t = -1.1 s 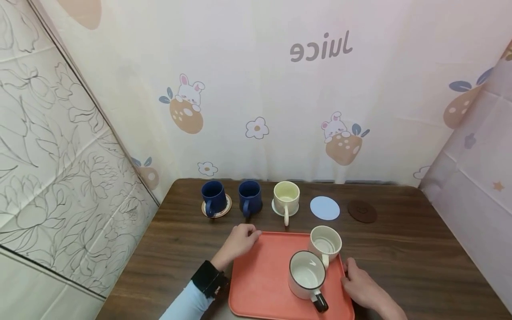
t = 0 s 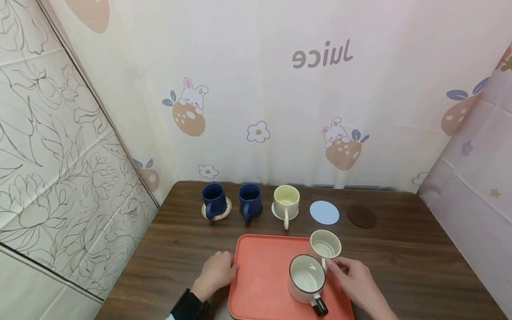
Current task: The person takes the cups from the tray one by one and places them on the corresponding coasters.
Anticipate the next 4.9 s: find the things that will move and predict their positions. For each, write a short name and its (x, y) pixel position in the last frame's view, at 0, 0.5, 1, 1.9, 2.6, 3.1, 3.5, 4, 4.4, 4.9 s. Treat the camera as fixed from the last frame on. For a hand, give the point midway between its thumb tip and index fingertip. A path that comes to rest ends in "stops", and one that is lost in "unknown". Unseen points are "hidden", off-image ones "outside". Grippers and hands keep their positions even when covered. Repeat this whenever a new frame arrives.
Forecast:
small cream cup: (325, 246) (325, 247) (326, 248) (326, 248) (323, 245) (326, 235) (328, 227) (328, 218) (328, 209) (325, 205)
right hand: (334, 264) (334, 269) (340, 267) (339, 270) (338, 265) (339, 254) (340, 244) (340, 233) (339, 225) (336, 218)

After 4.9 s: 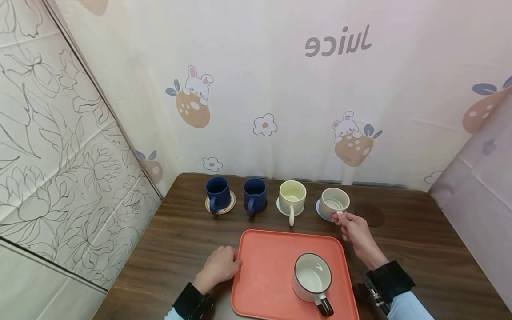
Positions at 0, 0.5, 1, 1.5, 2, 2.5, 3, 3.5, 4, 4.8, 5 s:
right hand: (344, 217) (344, 216) (344, 214) (345, 216) (358, 224) (348, 302) outside outside (337, 316) (336, 312) (336, 312)

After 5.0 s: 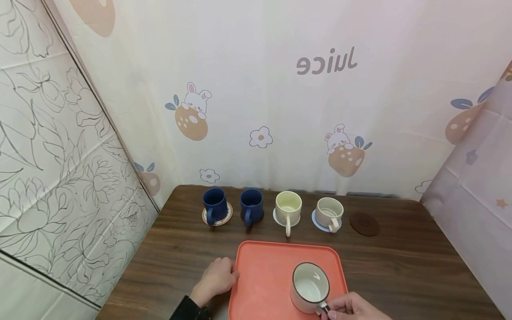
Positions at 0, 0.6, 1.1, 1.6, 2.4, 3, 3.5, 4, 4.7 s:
white mug with black rim and handle: (310, 287) (313, 281) (331, 258) (351, 246) (369, 228) (371, 219) (371, 216) stops
right hand: (334, 319) (337, 313) (347, 289) (363, 272) (380, 248) (383, 237) (384, 232) stops

